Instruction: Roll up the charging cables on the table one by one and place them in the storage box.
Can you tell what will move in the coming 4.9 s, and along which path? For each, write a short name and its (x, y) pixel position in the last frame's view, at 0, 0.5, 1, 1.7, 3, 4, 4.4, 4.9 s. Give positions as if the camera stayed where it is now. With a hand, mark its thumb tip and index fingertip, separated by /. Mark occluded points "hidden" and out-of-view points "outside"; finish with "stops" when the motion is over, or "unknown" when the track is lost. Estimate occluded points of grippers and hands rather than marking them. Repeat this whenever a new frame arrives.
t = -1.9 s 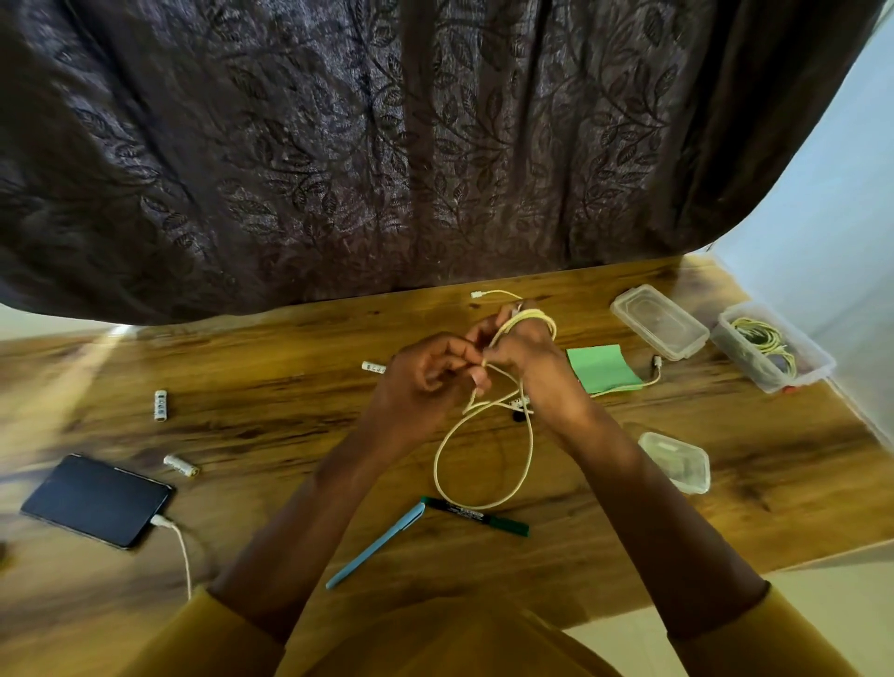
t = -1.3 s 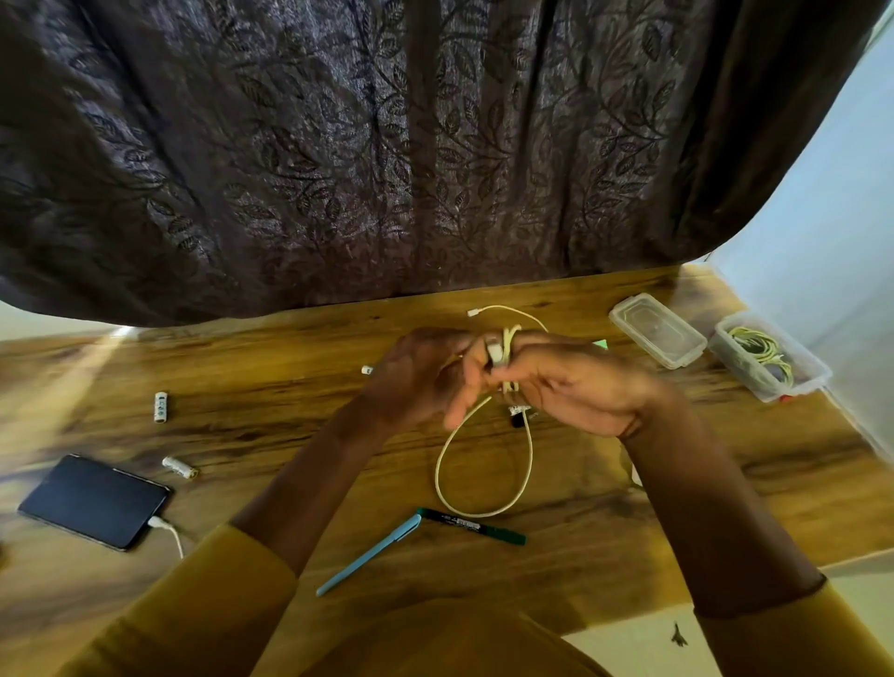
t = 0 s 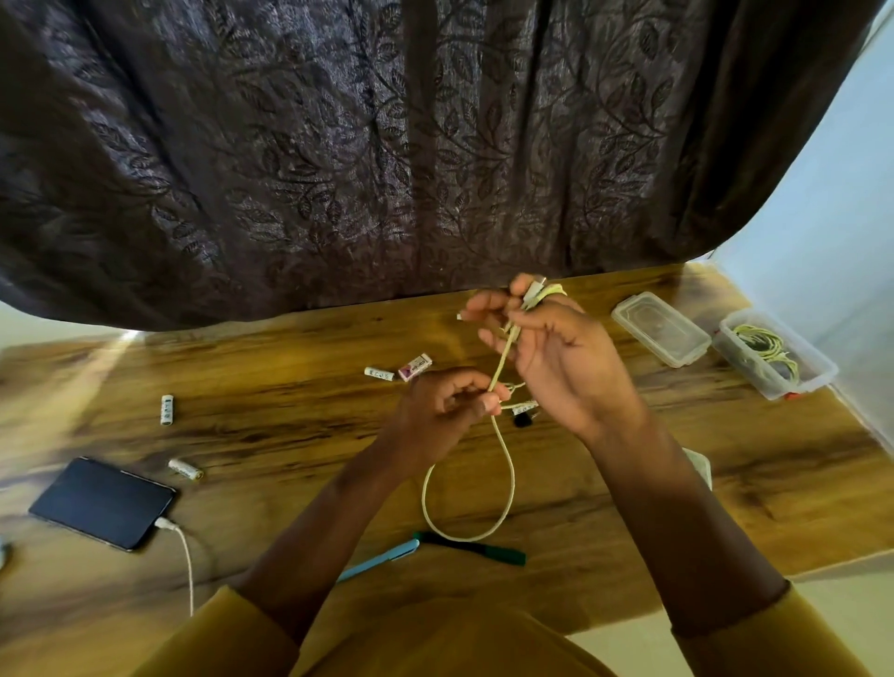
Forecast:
pale yellow charging cable: (528, 304) (489, 398) (532, 344) (516, 348) (500, 381) (508, 365) (523, 352) (528, 380)
left hand: (488, 397)/(499, 390) (494, 348)/(496, 345) (488, 353)/(487, 349) (459, 382)/(463, 389) (477, 403)/(487, 384) (502, 408)/(498, 396) (448, 367)/(445, 350) (503, 378)/(517, 349)
right hand: (510, 316)/(508, 294) (470, 451)/(481, 477) (495, 376)/(506, 377) (516, 295)/(443, 361) (485, 360)/(453, 364) (479, 389)/(456, 352) (504, 377)/(469, 349) (520, 408)/(471, 394)

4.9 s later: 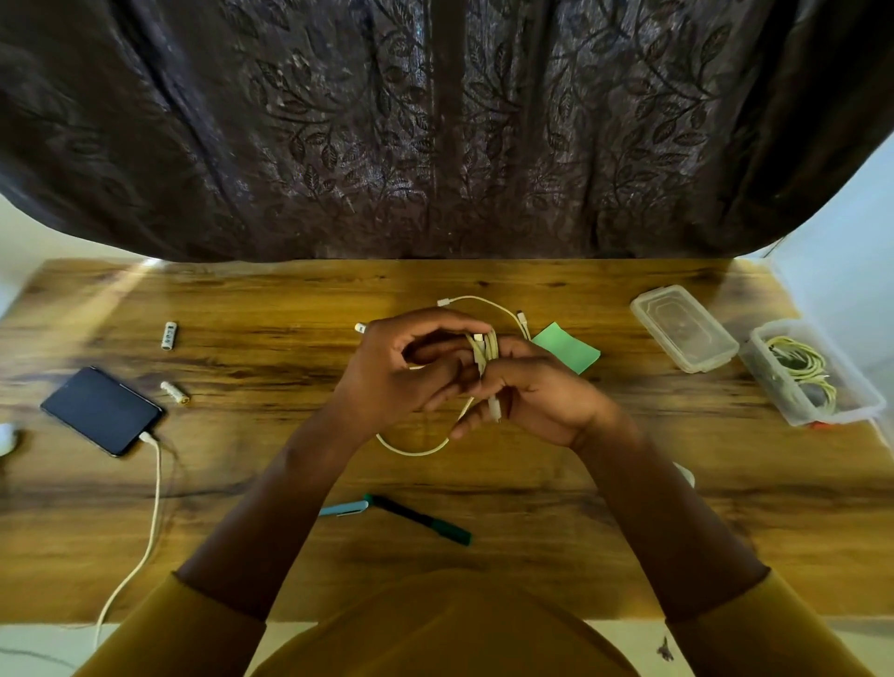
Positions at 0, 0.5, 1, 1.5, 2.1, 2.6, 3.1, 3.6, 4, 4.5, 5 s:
pale yellow charging cable: (485, 357) (480, 367) (481, 356) (472, 351) (462, 346) (442, 348) (418, 363) (415, 356) (412, 361) (411, 362) (415, 354)
left hand: (460, 351)/(478, 323) (459, 349)/(466, 338) (455, 338)/(460, 327) (444, 325)/(447, 328) (489, 350)/(494, 343) (456, 339)/(462, 350) (423, 320)/(435, 338) (405, 306)/(426, 328) (393, 312)/(406, 322) (393, 312)/(421, 336) (382, 305)/(438, 331)
right hand: (468, 386)/(423, 363) (467, 404)/(429, 408) (456, 363)/(431, 375) (451, 382)/(416, 352) (444, 393)/(420, 375) (433, 378)/(409, 350) (431, 361)/(438, 344) (422, 370)/(430, 353) (425, 362)/(429, 348) (463, 321)/(467, 310) (441, 365)/(430, 346)

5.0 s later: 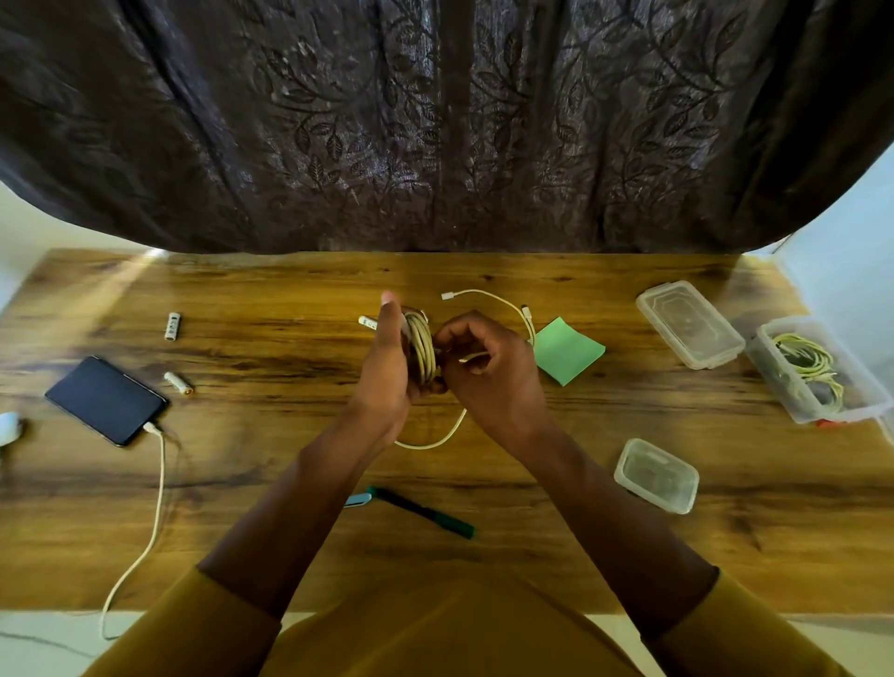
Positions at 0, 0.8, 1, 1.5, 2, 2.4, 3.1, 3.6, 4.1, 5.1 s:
pale yellow charging cable: (420, 348) (436, 352) (433, 356) (444, 352) (458, 363) (456, 366) (455, 370) (452, 371) (446, 366) (450, 372)
left hand: (388, 298)/(444, 324) (400, 286)/(434, 319) (395, 302)/(443, 330) (399, 309)/(449, 331) (442, 337)/(449, 347) (438, 341)/(454, 354) (442, 347)/(445, 344) (442, 335)/(446, 327) (433, 329)/(432, 304) (435, 349)/(446, 355)
right hand: (446, 359)/(436, 340) (439, 358)/(472, 312) (441, 363)/(439, 329) (431, 363)/(435, 330) (463, 327)/(467, 319) (462, 323)/(472, 312) (463, 339)/(457, 315) (465, 339)/(460, 307) (458, 337)/(451, 299) (468, 338)/(452, 304)

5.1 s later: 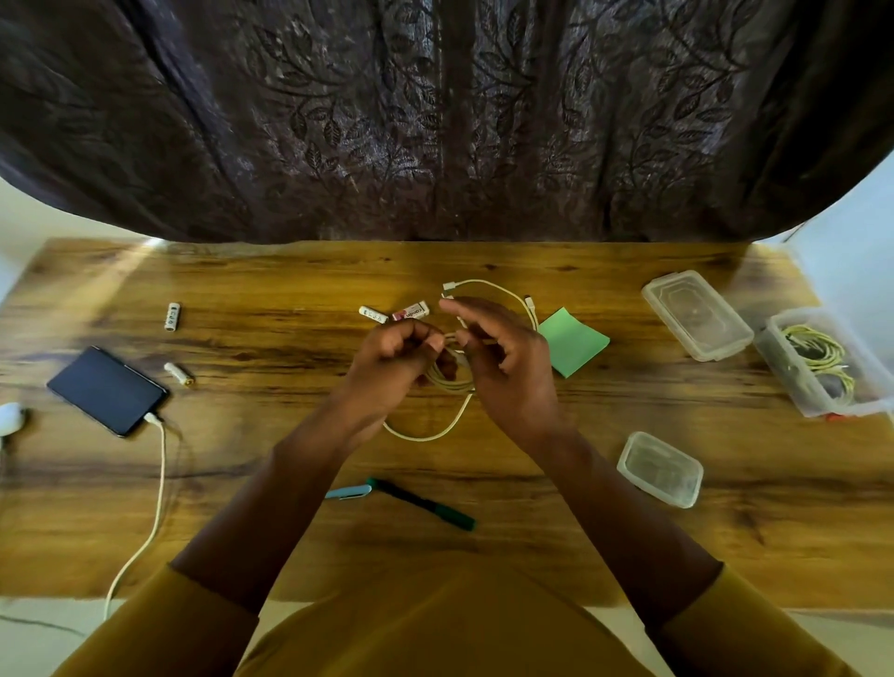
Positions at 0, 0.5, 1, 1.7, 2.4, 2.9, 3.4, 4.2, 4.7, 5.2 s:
pale yellow charging cable: (450, 364) (454, 359) (443, 346) (461, 364) (443, 344) (442, 349) (445, 350) (442, 336) (441, 343) (448, 344)
left hand: (435, 341)/(446, 347) (434, 339)/(445, 338) (442, 350)/(446, 316) (451, 354)/(453, 339) (427, 333)/(427, 319) (431, 336)/(439, 305) (440, 337)/(448, 310) (426, 314)/(432, 300) (426, 321)/(438, 313) (430, 326)/(443, 317)
right hand: (468, 330)/(452, 295) (470, 327)/(450, 297) (463, 339)/(460, 289) (483, 333)/(473, 289) (481, 341)/(471, 314) (476, 347)/(455, 323) (471, 339)/(458, 317) (457, 334)/(443, 319) (457, 341)/(447, 318) (467, 338)/(453, 324)

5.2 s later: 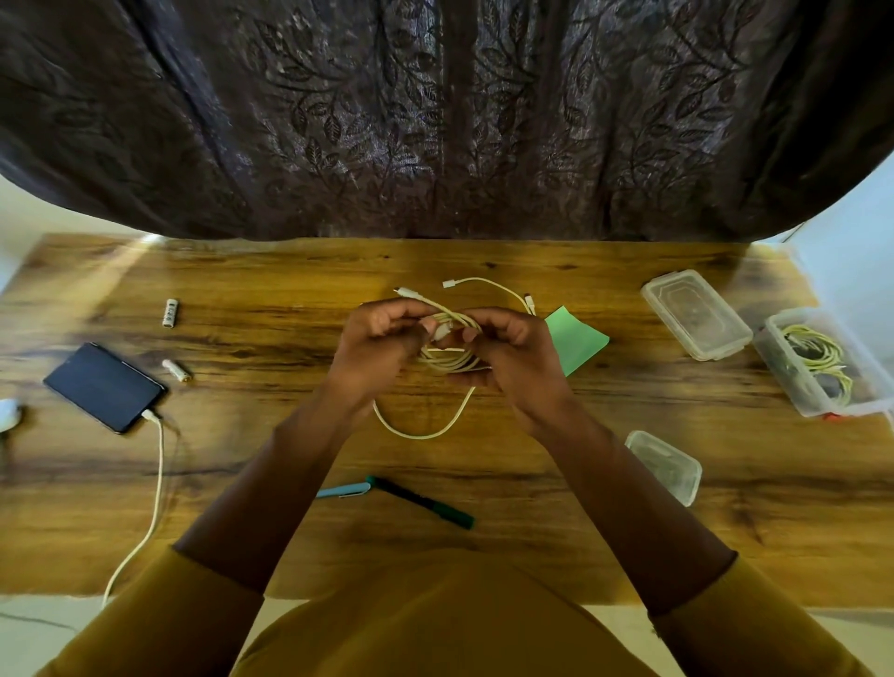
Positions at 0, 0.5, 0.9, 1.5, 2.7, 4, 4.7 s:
left hand: (430, 324)/(444, 315) (440, 326)/(446, 300) (450, 335)/(439, 309) (435, 328)/(429, 313) (460, 326)/(454, 317) (448, 316)/(442, 312) (447, 317)/(453, 310)
right hand: (467, 336)/(453, 322) (461, 334)/(455, 304) (459, 327)/(455, 320) (466, 331)/(458, 321) (473, 330)/(450, 318) (455, 339)/(463, 302) (455, 351)/(452, 323)

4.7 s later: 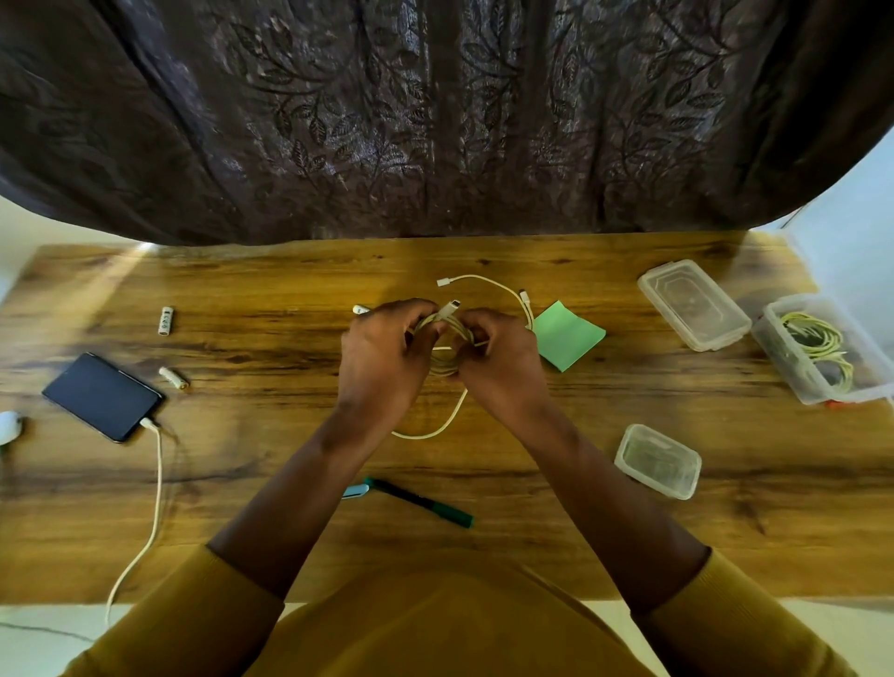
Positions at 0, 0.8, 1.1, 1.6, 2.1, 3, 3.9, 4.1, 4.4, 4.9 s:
pale yellow charging cable: (446, 342) (444, 342) (446, 345) (448, 344) (448, 349) (454, 353) (488, 354) (516, 362) (555, 363) (626, 375)
left hand: (437, 317)/(444, 309) (430, 320)/(434, 319) (433, 325)/(434, 323) (433, 327)/(434, 323) (433, 336)/(439, 331) (435, 330)/(445, 313) (479, 309)/(490, 316) (500, 319)/(516, 325) (541, 318)/(553, 329) (598, 350)/(612, 360)
right hand: (448, 350)/(444, 322) (453, 340)/(460, 314) (445, 353)/(448, 315) (451, 352)/(447, 312) (455, 331)/(456, 313) (465, 324)/(462, 321) (509, 348)/(505, 330) (541, 355)/(535, 340) (580, 363)/(579, 349) (653, 381)/(652, 365)

